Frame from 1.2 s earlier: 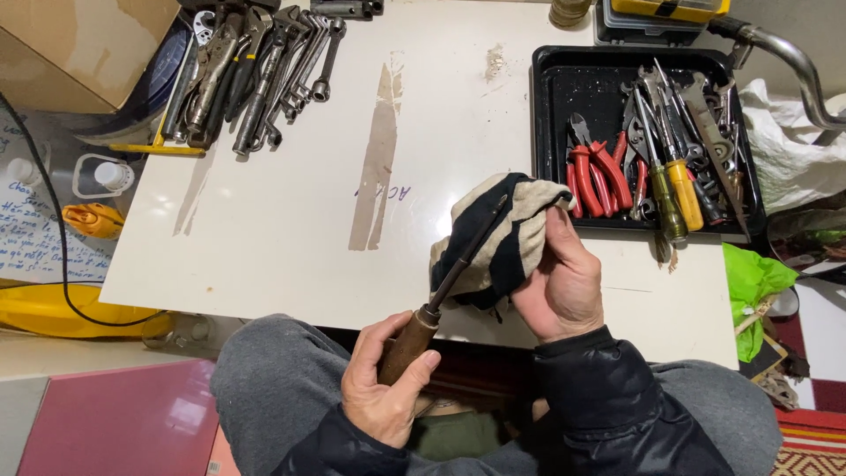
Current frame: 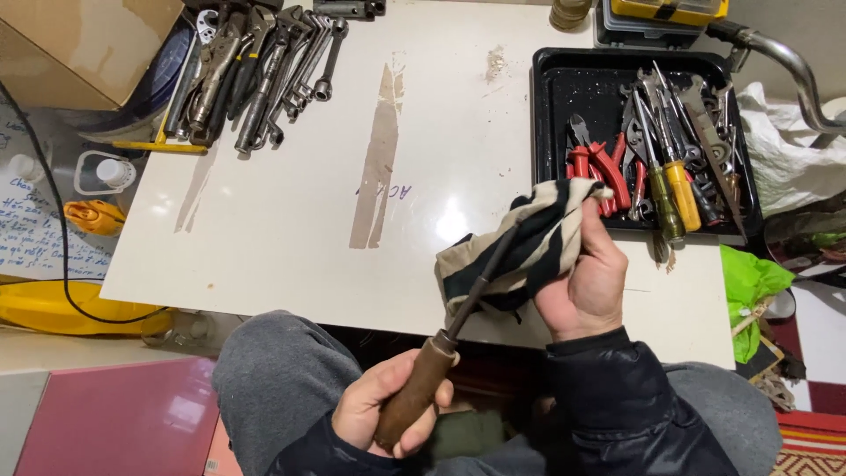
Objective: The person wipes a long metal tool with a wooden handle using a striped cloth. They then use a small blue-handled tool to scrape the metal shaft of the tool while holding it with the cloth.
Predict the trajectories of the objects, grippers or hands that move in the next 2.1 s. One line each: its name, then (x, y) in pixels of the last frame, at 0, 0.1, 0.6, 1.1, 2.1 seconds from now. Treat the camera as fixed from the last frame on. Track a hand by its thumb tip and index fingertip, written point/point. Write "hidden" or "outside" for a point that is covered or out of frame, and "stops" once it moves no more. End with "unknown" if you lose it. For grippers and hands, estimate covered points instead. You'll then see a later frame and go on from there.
long metal tool with wooden handle: (444, 341) (440, 337) (441, 335) (434, 338) (435, 319)
black and cream striped cloth: (525, 247) (517, 251) (508, 252) (479, 265) (482, 241)
left hand: (406, 360)/(454, 360) (405, 354)/(453, 357) (404, 357)/(451, 357) (399, 357)/(445, 355) (407, 341)/(442, 330)
right hand: (588, 198)/(557, 183) (576, 206)/(548, 190) (562, 206)/(524, 194) (514, 223)/(507, 205) (520, 227)/(498, 198)

